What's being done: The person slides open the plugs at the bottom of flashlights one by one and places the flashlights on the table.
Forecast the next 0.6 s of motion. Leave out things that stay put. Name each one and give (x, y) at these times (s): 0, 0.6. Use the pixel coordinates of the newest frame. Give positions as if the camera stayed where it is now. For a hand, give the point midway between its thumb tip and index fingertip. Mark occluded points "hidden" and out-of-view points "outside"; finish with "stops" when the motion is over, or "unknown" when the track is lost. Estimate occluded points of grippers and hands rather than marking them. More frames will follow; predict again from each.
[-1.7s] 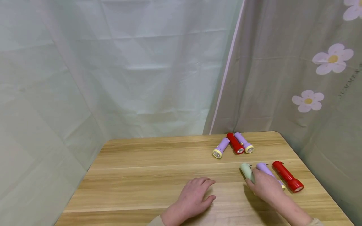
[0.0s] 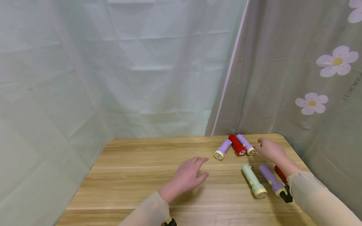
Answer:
left hand: (202, 166) (210, 170)

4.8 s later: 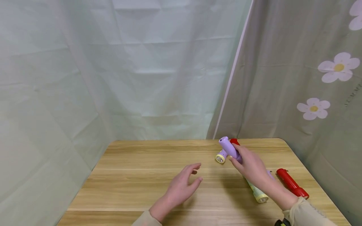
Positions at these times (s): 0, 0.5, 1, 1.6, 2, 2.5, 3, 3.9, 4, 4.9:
purple flashlight with yellow rim: (232, 151) (227, 161) (219, 167) (214, 167) (212, 167) (210, 167) (210, 168) (208, 169) stops
left hand: (195, 171) (195, 167) (195, 164) (195, 160) (196, 159) (196, 160) (195, 160) (193, 162) stops
right hand: (225, 153) (218, 162) (211, 167) (206, 168) (205, 168) (204, 168) (203, 168) (202, 170) stops

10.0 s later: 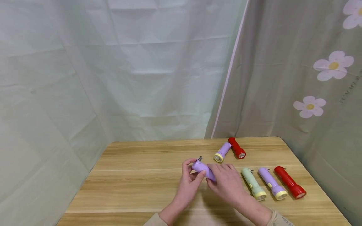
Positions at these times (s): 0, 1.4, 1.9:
purple flashlight with yellow rim: (208, 173) (233, 162) (249, 154)
left hand: (195, 166) (207, 181) (209, 190)
right hand: (202, 173) (225, 165) (240, 158)

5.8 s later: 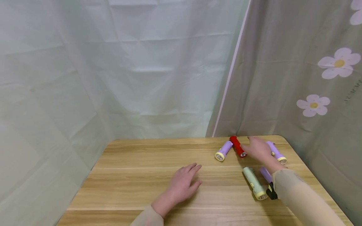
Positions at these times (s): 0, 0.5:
right hand: (239, 142) (232, 148)

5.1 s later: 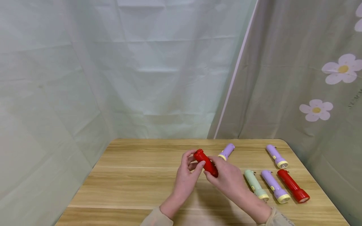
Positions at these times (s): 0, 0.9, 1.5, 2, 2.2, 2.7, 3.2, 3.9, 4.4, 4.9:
red flashlight: (209, 165) (207, 168) (207, 169) (207, 170) (207, 170) (206, 170) stops
right hand: (201, 166) (200, 168) (200, 169) (199, 170) (199, 170) (199, 172) stops

